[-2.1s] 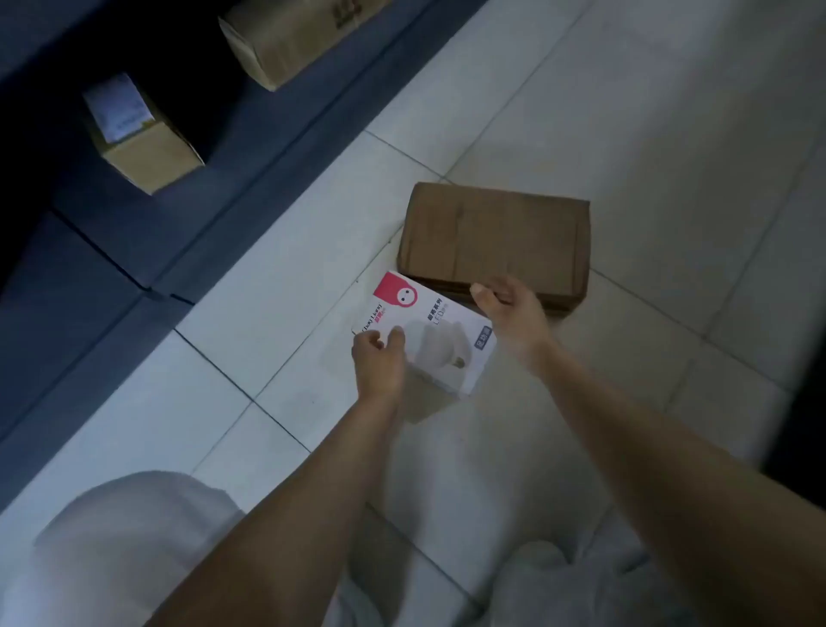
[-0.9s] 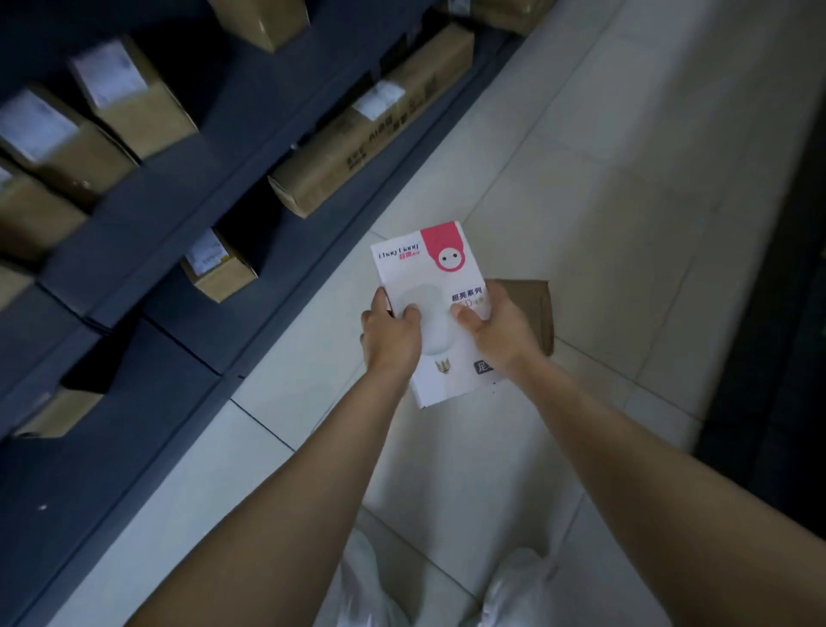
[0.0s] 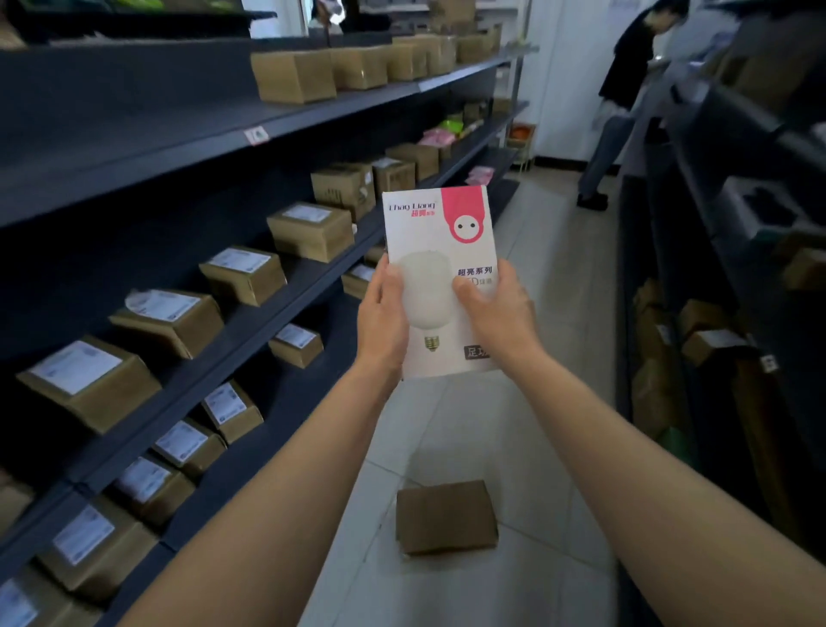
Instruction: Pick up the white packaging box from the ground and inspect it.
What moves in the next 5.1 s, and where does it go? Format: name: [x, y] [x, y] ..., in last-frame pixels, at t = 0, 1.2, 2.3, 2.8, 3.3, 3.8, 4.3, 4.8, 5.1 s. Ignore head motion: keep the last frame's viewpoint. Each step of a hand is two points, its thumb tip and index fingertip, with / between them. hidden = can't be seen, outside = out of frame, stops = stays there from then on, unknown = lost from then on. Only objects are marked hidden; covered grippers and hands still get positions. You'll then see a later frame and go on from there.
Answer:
white and pink packaging box: [441, 281] [449, 269] [428, 259] [431, 276] [408, 279] [363, 256] [281, 239] [294, 167] [339, 85]
left hand: [396, 268]/[406, 252] [406, 264]/[391, 275] [374, 252]/[414, 276] [412, 265]/[386, 293] [401, 289]/[368, 286] [364, 268]/[326, 229] [281, 255]/[248, 219] [288, 188]/[249, 151] [330, 112]/[288, 81]
right hand: [463, 276]/[474, 266] [443, 249]/[495, 243] [473, 245]/[461, 239] [425, 262]/[491, 239] [437, 271]/[439, 256] [407, 257]/[410, 234] [328, 235]/[340, 202] [331, 171]/[338, 137] [360, 92]/[357, 62]

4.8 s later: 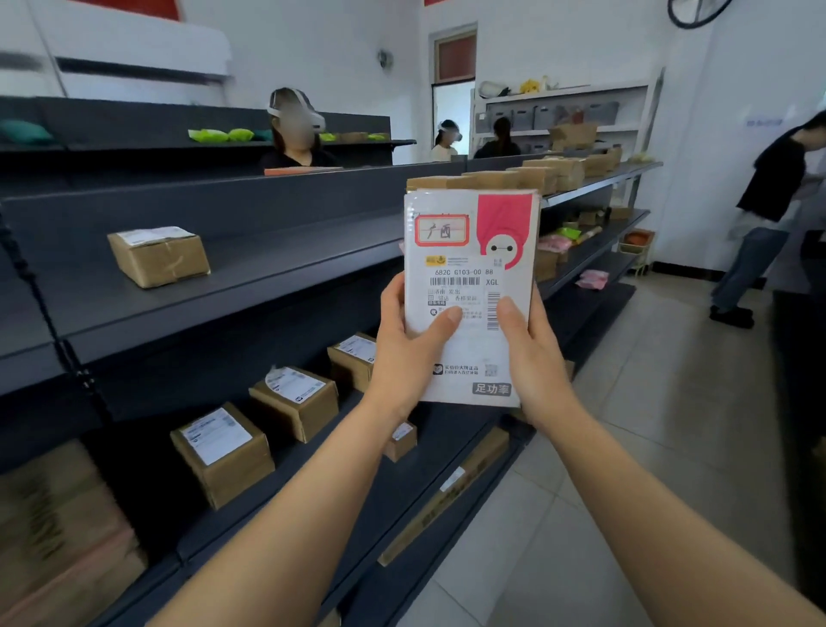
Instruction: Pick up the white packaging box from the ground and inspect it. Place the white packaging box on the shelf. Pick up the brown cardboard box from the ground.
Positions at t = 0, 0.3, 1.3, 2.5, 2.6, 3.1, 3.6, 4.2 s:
white and pink packaging box: [469, 297] [515, 219] [394, 158] [452, 199] [452, 199] hidden hidden hidden
left hand: [454, 314]/[421, 275] [499, 240]/[463, 213] [382, 141]/[365, 139] [506, 208]/[503, 199] [528, 234]/[525, 225] [579, 343]/[585, 339] [579, 497]/[583, 494] outside
right hand: [499, 300]/[507, 266] [531, 223]/[529, 195] [415, 129]/[407, 143] [536, 207]/[523, 207] [560, 233]/[550, 232] [634, 366]/[635, 363] [648, 534]/[654, 534] outside

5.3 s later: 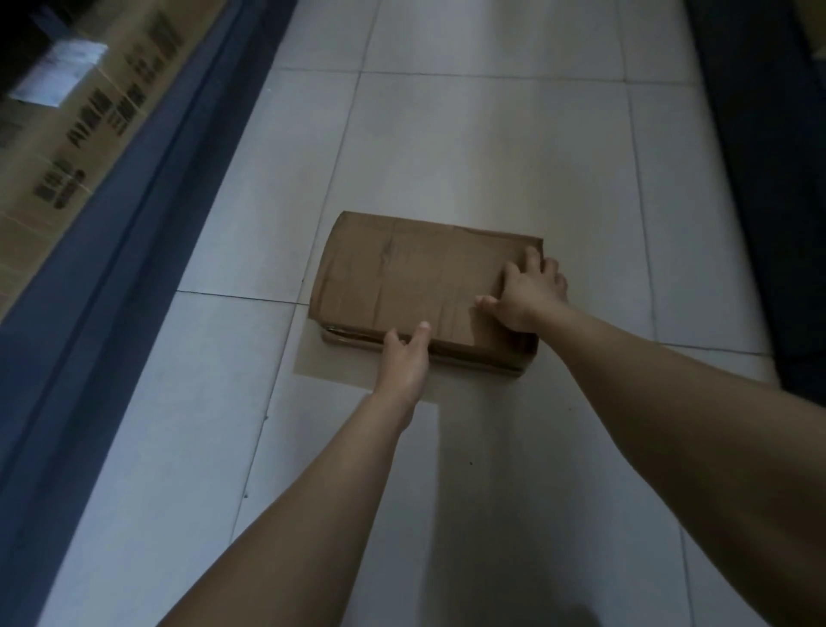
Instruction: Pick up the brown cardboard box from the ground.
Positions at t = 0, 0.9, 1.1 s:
flat brown cardboard box: [426, 291] [449, 323] [460, 281]
left hand: [423, 318]/[392, 325] [422, 325]/[374, 309] [424, 286]/[376, 261]
right hand: [477, 293]/[511, 267] [467, 308]/[490, 312] [483, 261]/[514, 260]

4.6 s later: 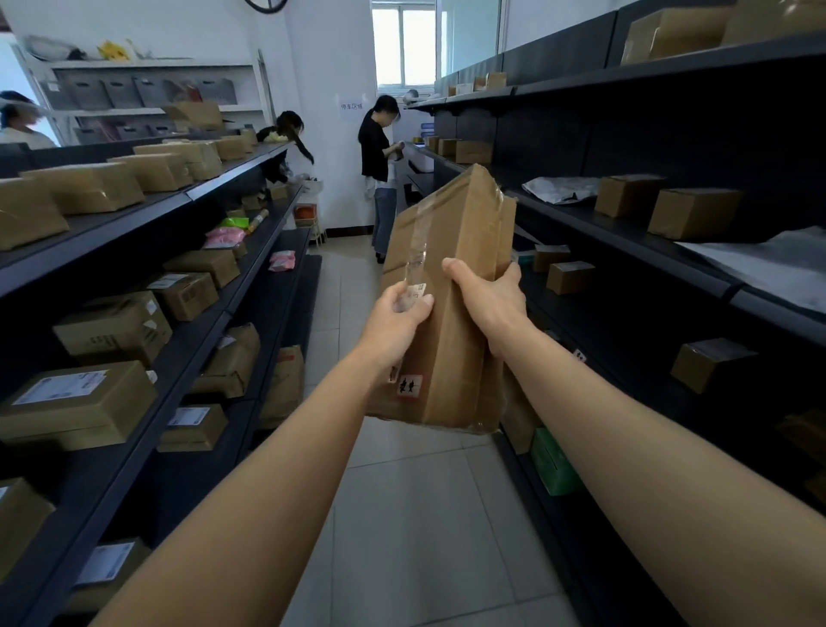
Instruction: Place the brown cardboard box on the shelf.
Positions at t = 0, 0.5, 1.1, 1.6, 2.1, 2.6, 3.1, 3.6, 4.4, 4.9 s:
flat brown cardboard box: [445, 300] [419, 294] [406, 298] [461, 261] [479, 217] [443, 271] [484, 285] [554, 285] [604, 297] [609, 311]
left hand: [432, 295]/[411, 282] [411, 292]/[342, 314] [391, 309]/[340, 308] [451, 276]/[405, 269] [470, 247]/[431, 238] [434, 262]/[401, 264] [474, 276]/[450, 276] [541, 275]/[530, 268] [597, 281]/[601, 273] [603, 296]/[607, 291]
right hand: [448, 258]/[514, 261] [441, 258]/[490, 259] [468, 258]/[472, 265] [529, 252]/[532, 241] [548, 223]/[554, 209] [486, 258]/[495, 257] [517, 279]/[532, 281] [588, 278]/[604, 287] [626, 281]/[659, 301] [628, 306]/[655, 323]

